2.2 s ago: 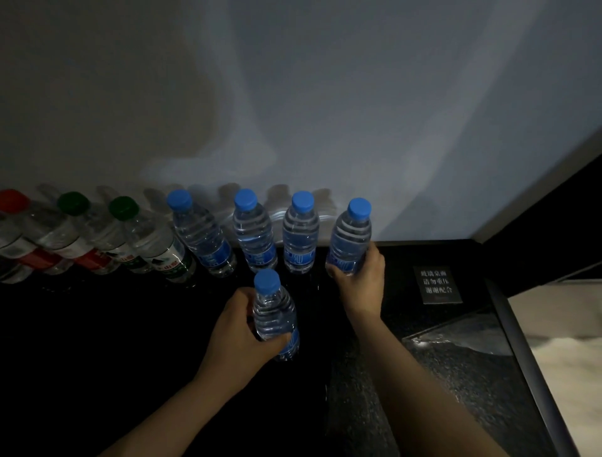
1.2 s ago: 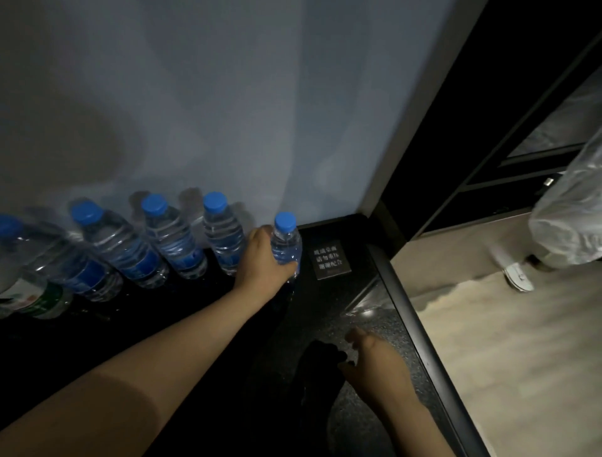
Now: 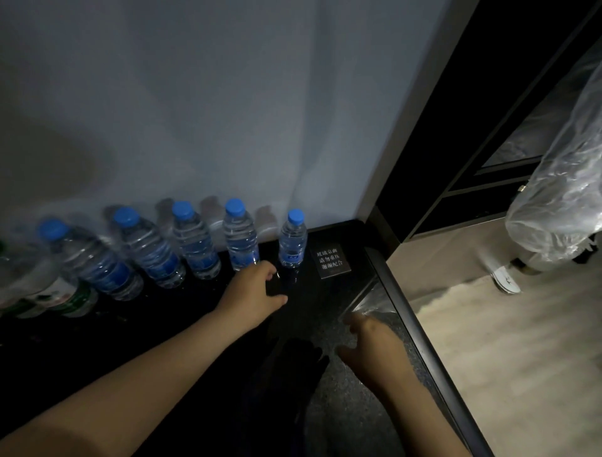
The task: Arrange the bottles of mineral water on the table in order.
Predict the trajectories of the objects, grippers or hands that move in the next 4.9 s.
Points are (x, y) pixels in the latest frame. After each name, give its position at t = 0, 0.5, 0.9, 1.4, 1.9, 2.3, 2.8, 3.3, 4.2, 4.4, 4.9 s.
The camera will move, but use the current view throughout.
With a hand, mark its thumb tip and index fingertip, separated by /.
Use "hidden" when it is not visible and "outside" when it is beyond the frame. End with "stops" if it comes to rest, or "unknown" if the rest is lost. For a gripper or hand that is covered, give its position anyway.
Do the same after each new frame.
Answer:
left hand: (288, 297)/(278, 270) (137, 407)/(136, 354) outside outside outside outside outside outside outside outside outside
right hand: (336, 342)/(341, 320) (217, 386)/(223, 346) outside/(15, 412) outside outside outside outside outside outside outside outside

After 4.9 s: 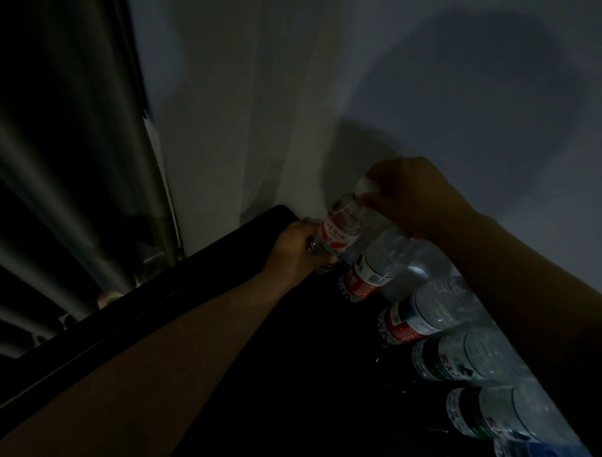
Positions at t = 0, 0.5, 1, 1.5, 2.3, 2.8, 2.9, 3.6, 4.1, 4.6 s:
red-capped water bottle: (422, 311) (422, 311) (422, 311) (422, 311) (422, 311) (422, 311) (422, 311) (436, 311) (437, 314) (433, 311)
left hand: (333, 257)/(325, 241) (330, 269)/(317, 250) (350, 309)/(338, 274) (361, 323)/(348, 277) (363, 321)/(350, 277) (367, 335)/(357, 292) (375, 339)/(364, 298) (410, 353)/(398, 308) (405, 353)/(390, 307) (402, 351)/(389, 308)
right hand: (358, 188)/(369, 176) (380, 213)/(393, 182) (395, 219)/(427, 225) (398, 225)/(401, 209) (399, 224)/(404, 209) (435, 260)/(446, 226) (456, 273)/(465, 240) (463, 272)/(484, 271) (479, 293)/(467, 264) (473, 296)/(463, 268)

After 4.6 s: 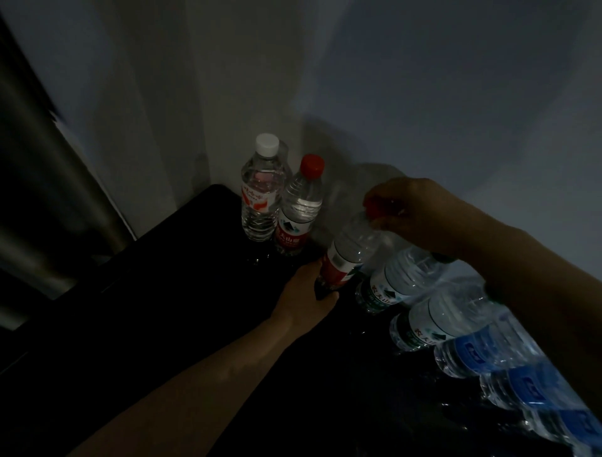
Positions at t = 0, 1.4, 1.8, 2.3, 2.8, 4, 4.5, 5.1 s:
red-capped water bottle: (350, 247) (341, 234) (337, 231) stops
green-capped water bottle: (400, 278) (400, 278) (400, 278) (400, 278) (400, 278) (377, 260) stops
left hand: (337, 291)/(324, 256) (333, 295)/(312, 252) (331, 295)/(308, 249) (329, 294)/(309, 251) (356, 309)/(343, 277) (365, 293)/(358, 281) (361, 291)/(353, 284) (362, 299)/(350, 282)
right hand: (371, 222)/(362, 200) (347, 200)/(356, 194) (343, 193)/(349, 186) (341, 195)/(351, 179) (430, 245)/(430, 219) (403, 234)/(400, 218) (396, 228)/(394, 211) (417, 240)/(424, 209)

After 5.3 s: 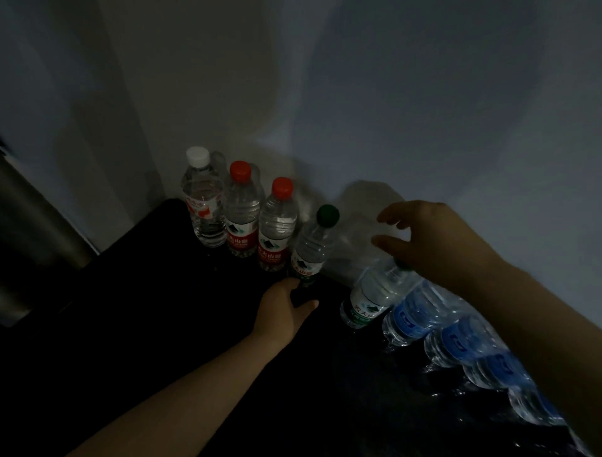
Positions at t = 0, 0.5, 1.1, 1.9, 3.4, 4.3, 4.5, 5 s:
green-capped water bottle: (376, 292) (374, 288) (371, 287) (351, 269) (352, 262) stops
blue-capped water bottle: (416, 314) (416, 314) (416, 314) (416, 314) (426, 306) (420, 303) (421, 303) (407, 294)
left hand: (316, 298)/(301, 279) (357, 318)/(339, 292) (368, 320)/(356, 301) (344, 301)/(336, 294) (388, 336)/(369, 307) (417, 338)/(405, 315) (417, 337)/(404, 313) (401, 325)/(392, 306)
right hand: (371, 235)/(375, 212) (403, 259)/(397, 230) (401, 260)/(396, 241) (370, 238)/(369, 226) (446, 285)/(457, 266) (452, 284)/(456, 256) (450, 282)/(455, 265) (434, 271)/(436, 259)

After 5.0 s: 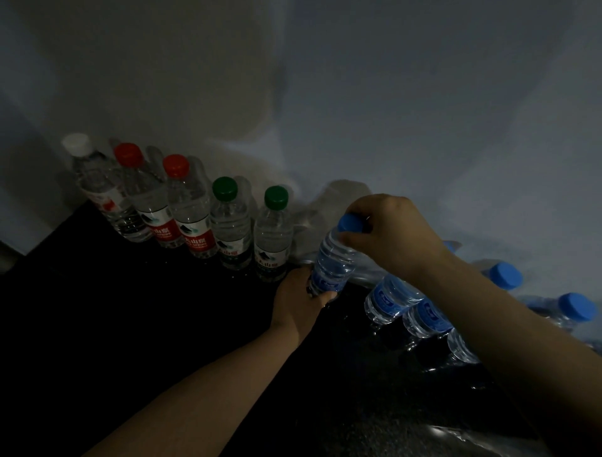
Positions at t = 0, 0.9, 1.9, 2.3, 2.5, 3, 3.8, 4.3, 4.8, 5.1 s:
blue-capped water bottle: (334, 259) (315, 246) stops
blue-capped water bottle: (393, 297) (393, 297) (393, 297) (393, 297) (393, 297) (393, 297) (397, 285) (398, 285) (371, 270) (363, 263)
left hand: (334, 291)/(326, 273) (314, 283)/(311, 265) (305, 287)/(296, 282) (328, 306)/(323, 292) (347, 313)/(336, 291) (374, 315)/(359, 287) (401, 321)/(382, 290) (399, 321)/(385, 303) (373, 303)/(359, 287) (364, 298)/(355, 282)
right hand: (339, 230)/(344, 218) (315, 217)/(320, 204) (320, 222)/(332, 191) (400, 255)/(403, 236) (440, 266)/(440, 250) (426, 252)/(455, 237) (425, 254)/(427, 237) (420, 257)/(433, 249) (390, 242)/(404, 240) (376, 234)/(391, 232)

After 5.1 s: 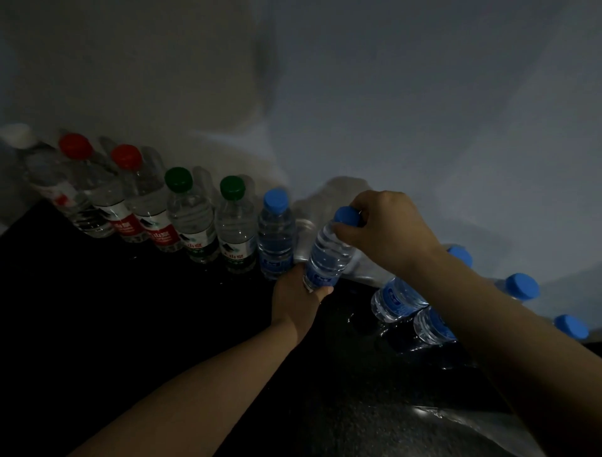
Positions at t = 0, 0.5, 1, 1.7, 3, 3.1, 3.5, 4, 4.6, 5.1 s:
blue-capped water bottle: (401, 297) (401, 297) (401, 297) (401, 297) (403, 282) (405, 283) (403, 283) (403, 283) (383, 278) (365, 268)
left hand: (332, 286)/(323, 271) (326, 285)/(318, 270) (324, 285)/(316, 274) (333, 310)/(321, 298) (403, 320)/(388, 291) (405, 319)/(393, 295) (410, 322)/(397, 297) (407, 320)/(394, 296) (387, 314)/(375, 292) (368, 303)/(358, 288)
right hand: (336, 222)/(352, 219) (328, 221)/(343, 218) (326, 222)/(344, 216) (401, 254)/(407, 237) (442, 254)/(455, 254) (442, 255)/(454, 255) (444, 266)/(442, 249) (440, 264)/(453, 249) (418, 256)/(426, 245) (389, 246)/(398, 233)

